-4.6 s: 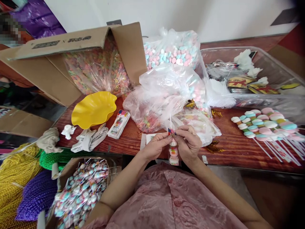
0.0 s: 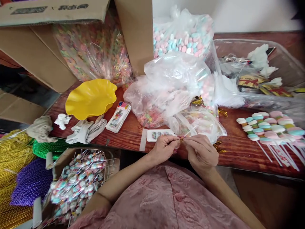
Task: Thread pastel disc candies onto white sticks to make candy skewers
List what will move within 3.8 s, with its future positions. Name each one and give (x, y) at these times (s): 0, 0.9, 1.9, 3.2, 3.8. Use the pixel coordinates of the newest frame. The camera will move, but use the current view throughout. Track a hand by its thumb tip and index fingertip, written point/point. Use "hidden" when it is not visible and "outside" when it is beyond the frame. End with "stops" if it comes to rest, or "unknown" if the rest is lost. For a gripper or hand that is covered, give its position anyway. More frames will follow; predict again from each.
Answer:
wrapped candy skewer: (179, 139) (177, 139) (176, 138) (169, 177) (181, 134)
gold twist tie: (183, 137) (179, 138) (178, 137) (180, 185) hidden
left hand: (182, 140)/(181, 147) (178, 141)/(179, 146) (176, 138)/(175, 145) (176, 188)/(176, 183) (188, 150)/(189, 149)
right hand: (185, 143)/(182, 143) (183, 140)/(180, 141) (176, 142)/(176, 145) (184, 180)/(182, 179) (186, 138)/(187, 145)

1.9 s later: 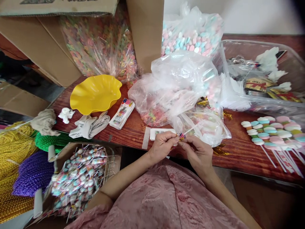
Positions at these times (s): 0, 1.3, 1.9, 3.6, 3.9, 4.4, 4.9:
wrapped candy skewer: (180, 137) (173, 176) (188, 133) hidden hidden hidden hidden
clear printed candy wrapper: (161, 133) (161, 133) (161, 133) (161, 133) (164, 133) (168, 133) (170, 134)
gold twist tie: (183, 137) (184, 185) hidden hidden hidden hidden hidden
left hand: (181, 137)/(179, 144) (180, 187)/(180, 182) (195, 151)/(195, 149) (123, 151)/(126, 146) (170, 138)/(172, 138) (170, 138)/(172, 140) (166, 136)/(166, 138)
right hand: (181, 142)/(181, 145) (188, 180)/(185, 179) (194, 138)/(194, 145) (170, 154)/(170, 148) (258, 144)/(258, 140) outside (260, 152)/(258, 150)

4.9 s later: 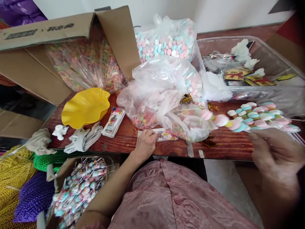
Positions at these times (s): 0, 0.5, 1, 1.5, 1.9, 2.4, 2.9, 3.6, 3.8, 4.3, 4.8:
pastel candy skewer: (229, 123) (184, 136) (180, 140) (171, 137) (169, 139) (171, 143) (171, 145) (168, 148) (168, 149) (165, 142) (164, 148)
clear printed candy wrapper: (162, 134) (159, 134) (158, 135) (156, 135) (162, 139) (165, 145) (164, 147) (167, 149) (166, 151) (161, 143) (162, 148)
left hand: (157, 137)/(158, 139) (158, 135)/(155, 138) (158, 137)/(155, 139) (159, 138)/(159, 132) (171, 149)/(163, 141) (176, 158)/(168, 148) (172, 154)/(165, 145) (175, 157)/(166, 149) (176, 157)/(168, 150) (163, 148)/(160, 142) (166, 151)/(162, 149)
right hand: (239, 138)/(238, 136) (212, 142)/(208, 142) (208, 147)/(202, 146) (196, 142)/(188, 140) (196, 144)/(186, 142) (199, 141)/(190, 140) (198, 144)/(191, 146) (191, 147)/(185, 149) (185, 149)/(183, 152) (191, 143)/(185, 146) (184, 148)/(182, 152)

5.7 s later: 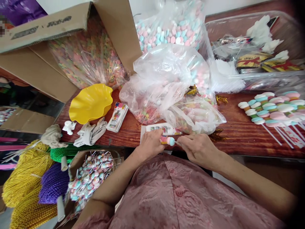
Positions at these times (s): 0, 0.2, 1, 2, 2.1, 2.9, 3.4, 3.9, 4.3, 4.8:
pastel candy skewer: (165, 141) (166, 140) (165, 137) (164, 138) (163, 138) (162, 139) (163, 139) (168, 144) (168, 150) (166, 145)
clear printed candy wrapper: (163, 140) (164, 140) (163, 137) (162, 138) (161, 137) (160, 139) (162, 139) (166, 144) (165, 150) (164, 145)
left hand: (166, 142)/(163, 139) (167, 143)/(164, 140) (166, 142)/(163, 137) (166, 140)/(163, 138) (161, 137)/(160, 137) (161, 138)/(161, 137) (170, 146)/(165, 133) (174, 159)/(169, 151) (170, 175)/(169, 163) (173, 159)/(168, 153)
right hand: (181, 141)/(182, 147) (184, 143)/(184, 149) (181, 137)/(179, 140) (184, 137)/(181, 139) (187, 137)/(182, 139) (185, 141)/(181, 143) (180, 139)/(178, 142) (187, 149)/(178, 149) (195, 160)/(179, 159) (189, 143)/(181, 150)

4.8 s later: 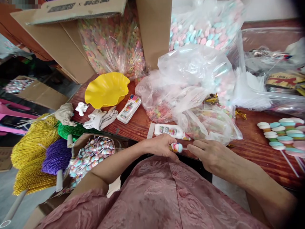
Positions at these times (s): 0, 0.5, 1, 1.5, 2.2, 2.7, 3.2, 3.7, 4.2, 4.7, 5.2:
pastel candy skewer: (175, 148) (172, 137) (160, 139) (158, 140) (169, 142) (175, 137) (181, 127) (180, 133) (182, 135) (167, 147) (170, 152)
clear printed candy wrapper: (172, 147) (169, 136) (154, 136) (153, 136) (165, 141) (173, 139) (181, 127) (178, 136) (182, 136) (165, 149) (167, 153)
left hand: (180, 163)/(175, 155) (176, 145)/(169, 142) (163, 148)/(164, 151) (160, 149)/(160, 154) (173, 157)/(175, 159) (187, 131)/(183, 130) (184, 120)/(180, 123) (183, 130)/(186, 132) (184, 132)/(190, 134) (184, 135)/(178, 143) (178, 140)/(177, 144)
right hand: (200, 152)/(190, 156) (194, 145)/(185, 141) (178, 147)/(174, 145) (174, 151)/(170, 150) (182, 144)/(184, 149) (182, 121)/(174, 120) (186, 129)/(185, 125) (184, 129)/(182, 125) (185, 132)/(182, 130) (186, 137)/(179, 133) (186, 136)/(184, 141)

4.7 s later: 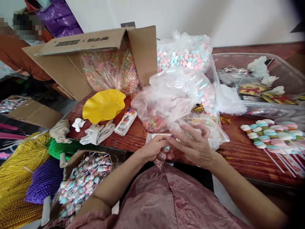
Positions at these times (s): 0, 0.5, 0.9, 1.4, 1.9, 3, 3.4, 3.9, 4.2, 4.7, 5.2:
pastel candy skewer: (163, 155) (166, 159) (169, 163) (181, 151) (178, 151) (179, 147) (183, 141) (169, 146) (170, 144) (173, 149) (163, 171)
clear printed candy wrapper: (162, 157) (164, 161) (165, 163) (180, 151) (177, 151) (178, 147) (182, 143) (168, 147) (170, 146) (172, 151) (159, 171)
gold twist tie: hidden hidden hidden hidden hidden (224, 120) (197, 136) (181, 137) (173, 138) (176, 143) (177, 171)
left hand: (176, 141)/(173, 149) (173, 147)/(173, 151) (181, 161)/(175, 166) (179, 152)/(178, 159) (176, 152)/(178, 157) (177, 151)/(179, 154) (184, 140)/(186, 142) (173, 139)/(177, 141) (173, 140)/(177, 141) (179, 149)/(176, 155) (176, 177)/(174, 176)
right hand: (179, 143)/(173, 141) (180, 143)/(179, 147) (182, 157)/(180, 160) (228, 145)/(223, 143) (226, 122)/(223, 122) (228, 124)/(226, 125) (205, 138)/(200, 135) (177, 142)/(168, 138) (177, 142)/(173, 130) (178, 150)/(179, 150) (185, 178)/(176, 179)

